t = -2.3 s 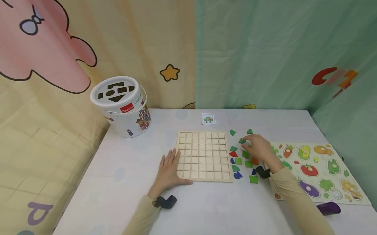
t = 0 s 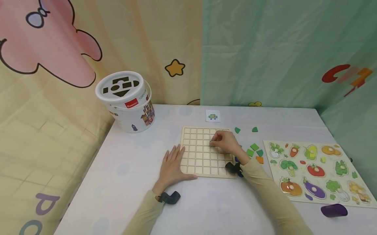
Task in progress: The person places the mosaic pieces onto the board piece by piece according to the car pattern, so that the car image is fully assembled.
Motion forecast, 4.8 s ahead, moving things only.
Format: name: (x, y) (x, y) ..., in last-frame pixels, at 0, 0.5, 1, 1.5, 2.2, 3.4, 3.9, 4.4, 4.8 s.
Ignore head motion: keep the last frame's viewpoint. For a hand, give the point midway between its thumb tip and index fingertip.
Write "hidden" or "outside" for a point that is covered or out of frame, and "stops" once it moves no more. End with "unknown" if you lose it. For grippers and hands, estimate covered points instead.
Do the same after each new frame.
dark green quarter-circle tile: (211, 142) (201, 144) stops
right hand: (211, 143) (201, 141) (199, 142) (199, 142) (200, 142) (248, 151) stops

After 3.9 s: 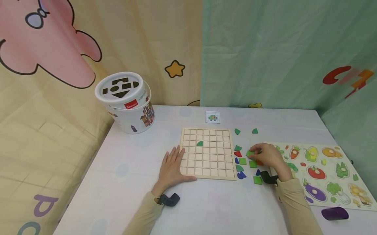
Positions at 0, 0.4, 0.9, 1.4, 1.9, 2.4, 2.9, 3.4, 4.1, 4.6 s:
light green square tile: (250, 154) (249, 153) (248, 153) (229, 145) (210, 144) (206, 143) stops
right hand: (249, 155) (249, 155) (248, 153) (229, 146) (210, 144) (205, 143) (205, 142) (206, 144) (206, 144) (215, 145)

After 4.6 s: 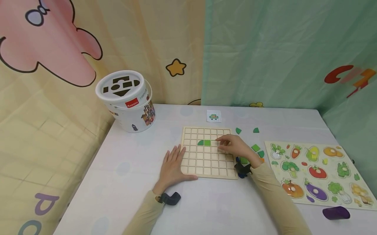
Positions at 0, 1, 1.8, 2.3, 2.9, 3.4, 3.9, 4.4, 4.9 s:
dark green quarter-circle tile: (256, 131) (256, 131) (254, 132) (250, 136) (242, 135) (228, 136) (215, 141) stops
right hand: (217, 144) (258, 140) (255, 133) (251, 137) (241, 137) (227, 139) (216, 142) stops

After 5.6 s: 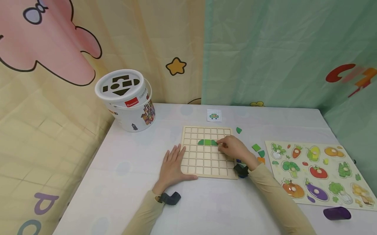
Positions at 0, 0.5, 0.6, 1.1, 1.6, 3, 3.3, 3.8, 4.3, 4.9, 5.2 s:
dark green quarter-circle tile: (239, 147) (239, 147) (239, 147) (239, 147) (239, 146) (242, 143) (241, 140) (228, 141) (210, 146) (196, 147) (192, 148)
right hand: (217, 146) (245, 141) (249, 141) (259, 152) (240, 148) (242, 145) (241, 142) (226, 143) (210, 147) (196, 148) (192, 148)

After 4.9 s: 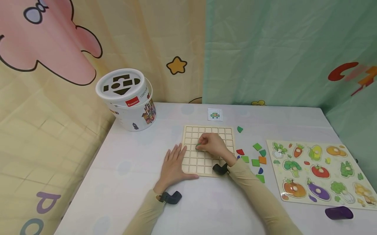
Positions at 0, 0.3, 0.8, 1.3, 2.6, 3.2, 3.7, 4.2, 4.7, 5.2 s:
light green square tile: (257, 147) (257, 147) (257, 147) (257, 147) (257, 147) (256, 147) (255, 147) (250, 144) (220, 147) (203, 147)
right hand: (196, 147) (193, 147) (193, 147) (194, 147) (258, 146) (258, 149) (256, 148) (249, 145) (219, 148) (203, 147)

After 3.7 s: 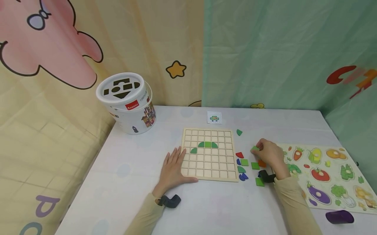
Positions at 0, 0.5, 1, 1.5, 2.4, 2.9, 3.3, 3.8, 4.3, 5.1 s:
light green square tile: (254, 149) (249, 147) (219, 150) (202, 150) stops
right hand: (255, 151) (248, 148) (219, 150) (202, 150) (200, 149) (200, 150) (201, 152) (214, 152) (251, 153) (261, 165)

